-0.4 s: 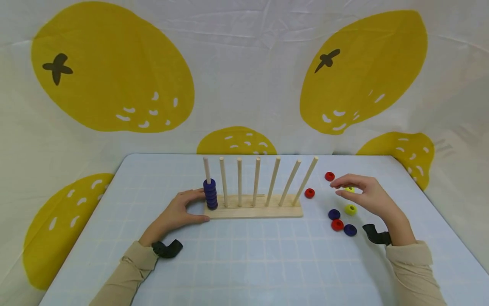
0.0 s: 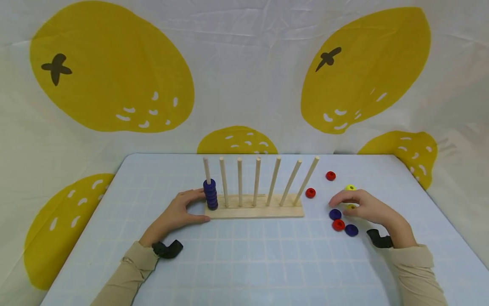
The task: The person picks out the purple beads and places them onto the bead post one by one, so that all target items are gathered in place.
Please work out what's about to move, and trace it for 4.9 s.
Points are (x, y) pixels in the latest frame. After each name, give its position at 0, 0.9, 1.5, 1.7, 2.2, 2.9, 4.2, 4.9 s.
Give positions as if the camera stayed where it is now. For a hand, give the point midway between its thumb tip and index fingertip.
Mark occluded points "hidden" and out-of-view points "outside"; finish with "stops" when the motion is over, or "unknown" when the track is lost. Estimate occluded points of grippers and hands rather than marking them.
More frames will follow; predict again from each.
purple bead: (335, 214) (336, 214) (338, 207) (339, 203) (339, 191) (333, 159) (283, 123) (239, 124)
right hand: (339, 210) (337, 218) (337, 211) (337, 209) (337, 197) (332, 165) (277, 125) (233, 125)

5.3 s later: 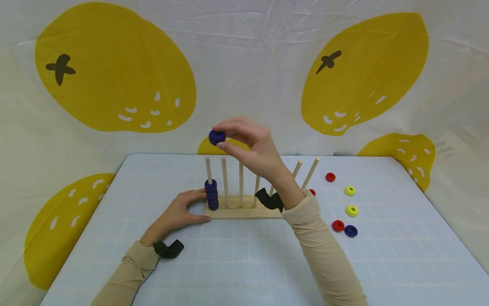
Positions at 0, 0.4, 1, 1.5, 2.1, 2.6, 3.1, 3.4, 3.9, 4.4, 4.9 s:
purple bead: (217, 137) (209, 146) (206, 158) (210, 179) stops
right hand: (216, 139) (207, 149) (204, 161) (207, 155) (239, 150) (292, 147) (344, 163) (356, 187) (351, 218) (348, 235) (349, 231)

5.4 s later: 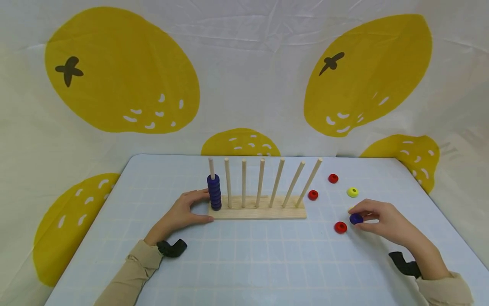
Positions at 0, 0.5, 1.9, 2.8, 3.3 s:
purple bead: (356, 218) (351, 204) (341, 153) (306, 132) (280, 125)
right hand: (353, 222) (348, 209) (337, 155) (302, 134) (276, 127)

